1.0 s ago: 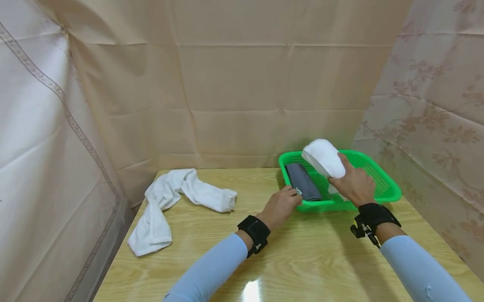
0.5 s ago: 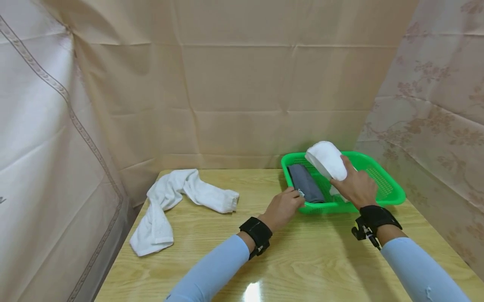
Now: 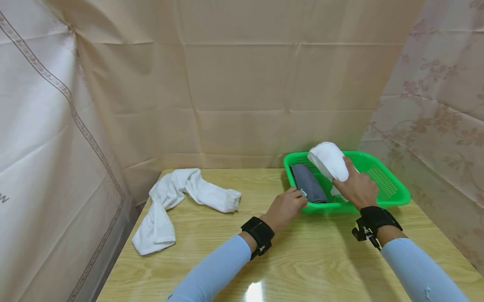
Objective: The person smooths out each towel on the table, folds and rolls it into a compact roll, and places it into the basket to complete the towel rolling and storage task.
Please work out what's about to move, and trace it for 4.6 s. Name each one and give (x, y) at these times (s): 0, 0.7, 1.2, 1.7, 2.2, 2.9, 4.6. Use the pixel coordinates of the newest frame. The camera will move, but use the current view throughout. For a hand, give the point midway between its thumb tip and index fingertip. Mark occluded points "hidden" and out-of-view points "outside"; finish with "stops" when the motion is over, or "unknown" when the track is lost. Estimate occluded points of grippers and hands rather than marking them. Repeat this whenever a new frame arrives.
white towel: (330, 164) (330, 166) (329, 167) (329, 169) (328, 170) (327, 173) (329, 177)
right hand: (341, 168) (340, 170) (339, 171) (339, 173) (337, 174) (336, 177) (304, 178)

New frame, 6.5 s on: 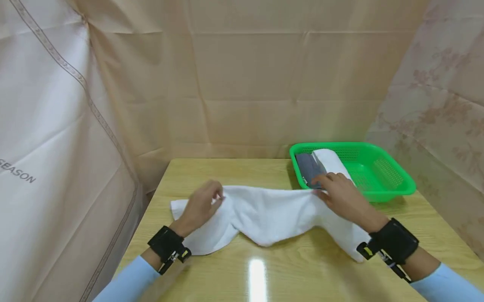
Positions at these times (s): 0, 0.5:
right hand: (313, 193) (293, 223)

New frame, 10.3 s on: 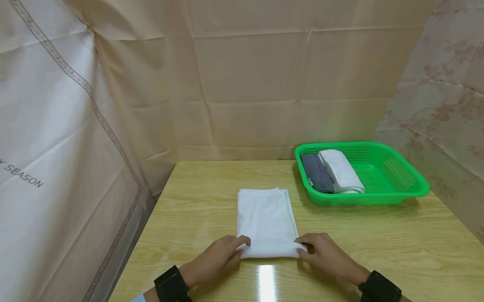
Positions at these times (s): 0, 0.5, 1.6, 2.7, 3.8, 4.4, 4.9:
left hand: (246, 250) (247, 251) (245, 245) (245, 246) (249, 245) (247, 243) (249, 239)

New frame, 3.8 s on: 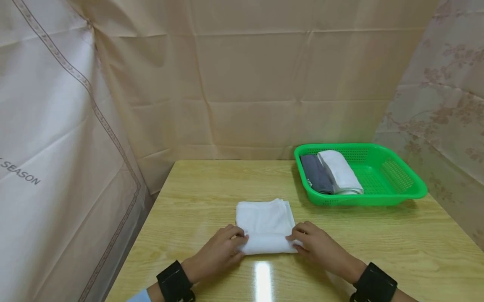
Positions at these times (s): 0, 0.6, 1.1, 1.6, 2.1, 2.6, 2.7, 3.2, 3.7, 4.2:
white towel: (265, 229) (266, 228) (269, 231) (268, 230) (269, 237) stops
left hand: (248, 245) (247, 243) (248, 239) (249, 241) (248, 238) (251, 242) (250, 242) (249, 239) (250, 234) (252, 240)

